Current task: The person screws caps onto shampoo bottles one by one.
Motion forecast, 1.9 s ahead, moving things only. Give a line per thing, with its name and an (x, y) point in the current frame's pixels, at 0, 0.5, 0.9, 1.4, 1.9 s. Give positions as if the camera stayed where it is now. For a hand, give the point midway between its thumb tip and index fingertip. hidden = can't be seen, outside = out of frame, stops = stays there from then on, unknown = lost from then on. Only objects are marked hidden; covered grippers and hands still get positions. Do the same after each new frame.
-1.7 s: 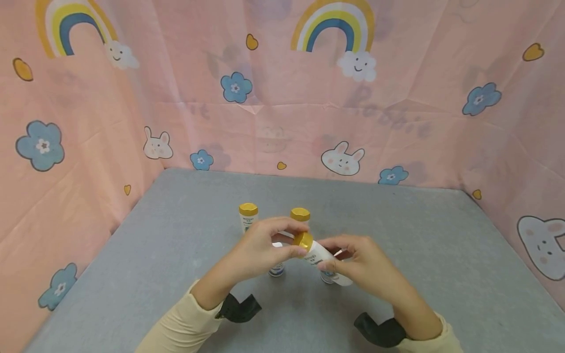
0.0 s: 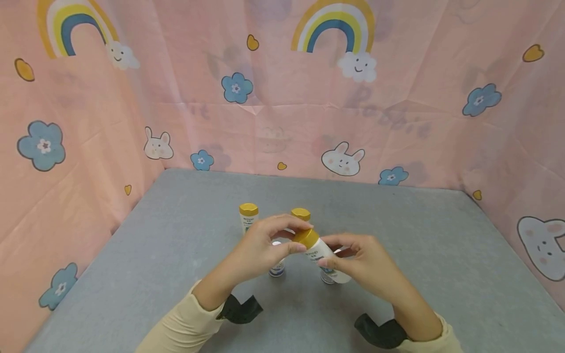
white shampoo bottle with yellow cap: (322, 256) (321, 255) (320, 262) (323, 258) (342, 222)
left hand: (317, 238) (316, 236) (314, 239) (320, 235) (344, 206)
right hand: (323, 251) (323, 250) (322, 257) (327, 251) (349, 215)

